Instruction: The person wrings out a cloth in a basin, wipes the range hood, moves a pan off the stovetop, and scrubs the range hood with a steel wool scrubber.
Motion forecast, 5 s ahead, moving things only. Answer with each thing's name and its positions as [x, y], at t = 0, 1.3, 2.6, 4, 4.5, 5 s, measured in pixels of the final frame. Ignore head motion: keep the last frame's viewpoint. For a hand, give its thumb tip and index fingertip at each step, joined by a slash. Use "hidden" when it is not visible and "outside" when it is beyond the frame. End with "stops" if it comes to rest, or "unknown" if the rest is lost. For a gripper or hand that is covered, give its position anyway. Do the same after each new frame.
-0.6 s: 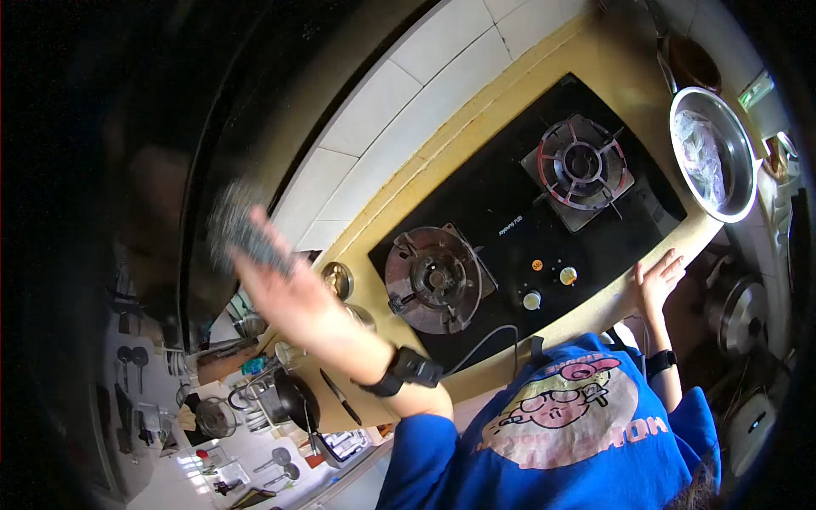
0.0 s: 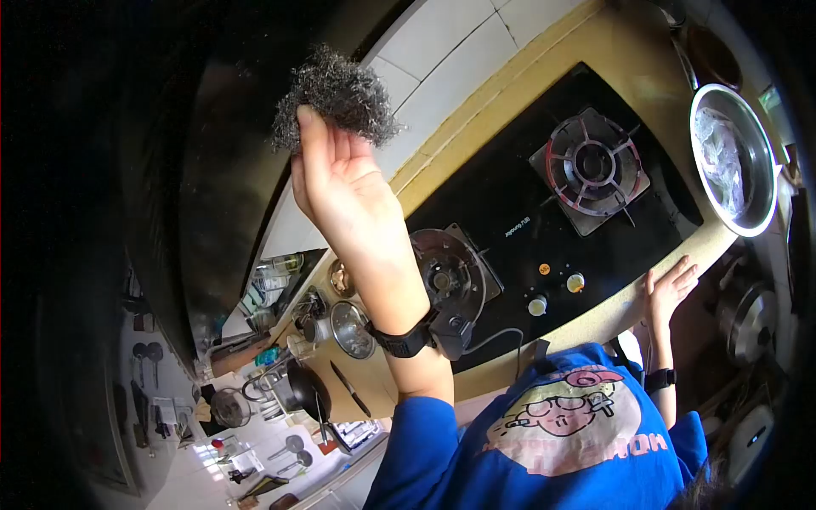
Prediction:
steel wool scrubber: [335, 99] [248, 245] [253, 249] [207, 362] [225, 269] [213, 368]
left hand: [298, 123]/[310, 100] [226, 286]/[238, 242] [241, 275]/[245, 251] [212, 357]/[204, 336] [219, 288]/[223, 259] [218, 367]/[208, 346]

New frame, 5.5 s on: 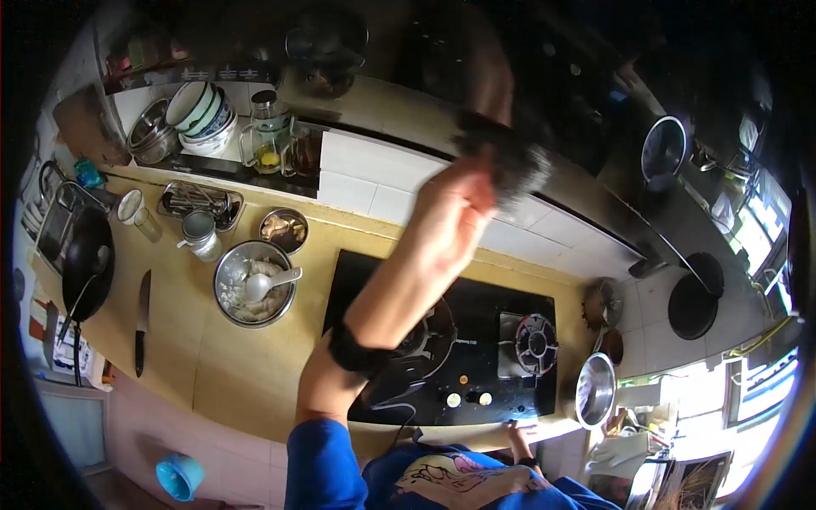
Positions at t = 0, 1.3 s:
steel wool scrubber: [513, 166] [555, 193]
left hand: [485, 163]/[496, 150] [532, 179]/[538, 179]

